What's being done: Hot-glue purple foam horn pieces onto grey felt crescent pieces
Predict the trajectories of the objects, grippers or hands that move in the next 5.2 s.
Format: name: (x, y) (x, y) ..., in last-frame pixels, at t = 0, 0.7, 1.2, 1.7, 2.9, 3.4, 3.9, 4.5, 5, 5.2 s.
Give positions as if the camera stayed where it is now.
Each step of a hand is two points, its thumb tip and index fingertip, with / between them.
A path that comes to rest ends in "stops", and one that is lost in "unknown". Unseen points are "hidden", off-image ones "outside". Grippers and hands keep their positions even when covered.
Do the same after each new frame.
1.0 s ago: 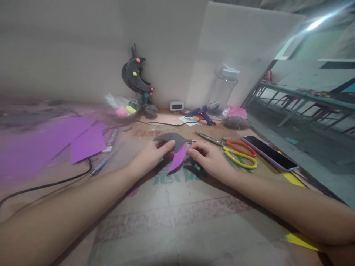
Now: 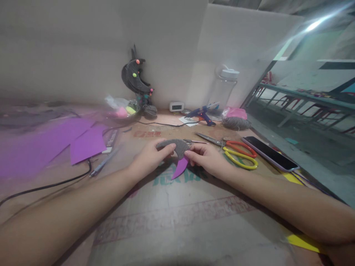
grey and purple crescent piece: (181, 151) (182, 152) (181, 150) (181, 151) (176, 146) (175, 144) stops
blue hot glue gun: (201, 114) (201, 114) (201, 114) (201, 114) (201, 114) (202, 112) (206, 121) (214, 141) (211, 148) (210, 147)
left hand: (176, 145)/(172, 153) (174, 142)/(172, 153) (175, 144)/(173, 149) (175, 144)/(172, 150) (177, 143)/(171, 153) (175, 142)/(167, 152) (175, 141)/(168, 152) (174, 143)/(173, 145) stops
right hand: (183, 153)/(191, 161) (184, 150)/(192, 160) (193, 144)/(193, 137) (189, 148)/(187, 146) (201, 138)/(200, 139) (205, 118)/(208, 112) unknown

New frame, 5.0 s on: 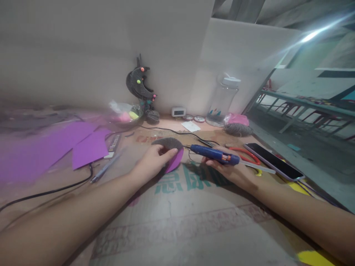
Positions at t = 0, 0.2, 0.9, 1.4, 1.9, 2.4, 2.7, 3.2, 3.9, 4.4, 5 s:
blue hot glue gun: (214, 155) (213, 154) (214, 156) (214, 155) (215, 156) (218, 145) (222, 143) (209, 113) (202, 118) stops
left hand: (178, 149)/(176, 151) (178, 149)/(176, 151) (178, 149)/(178, 151) (178, 148)/(177, 153) (179, 148)/(176, 153) (178, 148)/(175, 154) (178, 148)/(174, 155) (178, 148)/(173, 156) (178, 147)/(172, 156) (179, 150)/(176, 155) (182, 157)/(177, 159)
right hand: (205, 161)/(207, 161) (205, 161)/(207, 162) (205, 161)/(209, 162) (205, 159)/(209, 160) (205, 159)/(210, 160) (210, 150)/(214, 162) (215, 146)/(212, 152) (206, 118)/(208, 118) (209, 126)/(210, 123) (187, 161)/(184, 144) (187, 155)/(191, 158)

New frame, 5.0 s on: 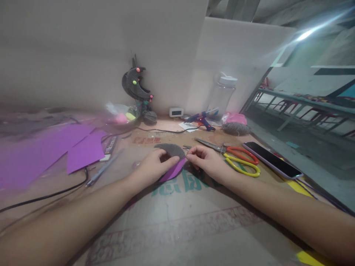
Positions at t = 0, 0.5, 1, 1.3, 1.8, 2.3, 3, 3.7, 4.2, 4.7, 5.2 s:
grey and purple crescent piece: (178, 156) (178, 157) (177, 152) (177, 153) (178, 154) (182, 155) (181, 165) (180, 154) (182, 156) (178, 155) (175, 153)
small pink thread snips: (188, 148) (188, 148) (188, 148) (188, 148) (188, 148) (188, 148) (188, 148) (211, 131) (205, 153) (209, 150) (200, 176)
left hand: (180, 158)/(175, 160) (181, 159)/(178, 162) (177, 151)/(169, 162) (177, 151)/(169, 162) (180, 157)/(174, 164) (175, 147)/(176, 156) (178, 156)/(178, 158) (176, 155)/(172, 158) (181, 161)/(179, 165) (183, 163)/(181, 165) (180, 160)/(177, 161)
right hand: (185, 156)/(188, 159) (185, 154)/(188, 156) (194, 150)/(196, 152) (182, 165)/(182, 168) (185, 158)/(188, 166) (185, 154)/(193, 166) (203, 142)/(199, 139) (203, 137)/(204, 139) (191, 157)/(197, 165) (196, 158)/(200, 153) (200, 181)/(192, 167)

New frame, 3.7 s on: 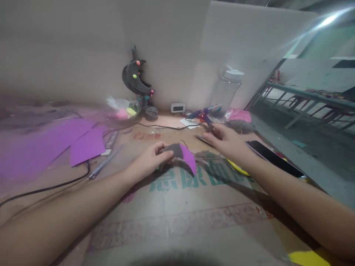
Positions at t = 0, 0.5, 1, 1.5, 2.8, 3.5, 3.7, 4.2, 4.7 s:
small pink thread snips: (210, 130) (203, 152) (207, 150) (195, 176) (189, 155) stops
left hand: (174, 152)/(170, 155) (179, 158)/(177, 162) (181, 160)/(180, 162) (178, 157)/(176, 158) (180, 160)/(179, 159) stops
right hand: (202, 135)/(204, 137) (190, 155)/(195, 162) (194, 156)/(198, 151) (196, 179)/(189, 165) (193, 159)/(189, 153) (191, 159)/(186, 156) (192, 160)/(186, 155) stops

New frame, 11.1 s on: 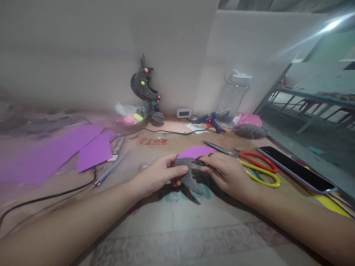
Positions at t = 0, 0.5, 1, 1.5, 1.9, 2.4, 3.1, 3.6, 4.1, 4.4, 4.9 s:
grey and purple crescent piece: (186, 160) (185, 159) (185, 160) (185, 159) (184, 159) (184, 159) (185, 160) (179, 150) (186, 157) (189, 156) (193, 174)
small pink thread snips: (202, 163) (200, 164) (200, 165) (201, 165) (201, 164) (201, 163) (206, 165) (195, 187) (202, 187) stops
left hand: (191, 169)/(190, 168) (190, 168)/(190, 166) (191, 169)/(190, 168) (189, 167)/(188, 167) (188, 167)/(188, 167) (189, 168)/(188, 167) (189, 168)/(189, 166) (184, 153)/(183, 159) (187, 159)/(185, 164) (183, 153)/(182, 161) (189, 163)/(189, 166)
right hand: (202, 168)/(197, 164) (202, 169)/(197, 163) (201, 169)/(196, 164) (201, 170)/(196, 163) (202, 168)/(197, 162) (203, 166)/(197, 161) (203, 168)/(198, 162) (204, 178)/(199, 169) (202, 163)/(201, 167) (204, 162)/(206, 171) (200, 171)/(193, 153)

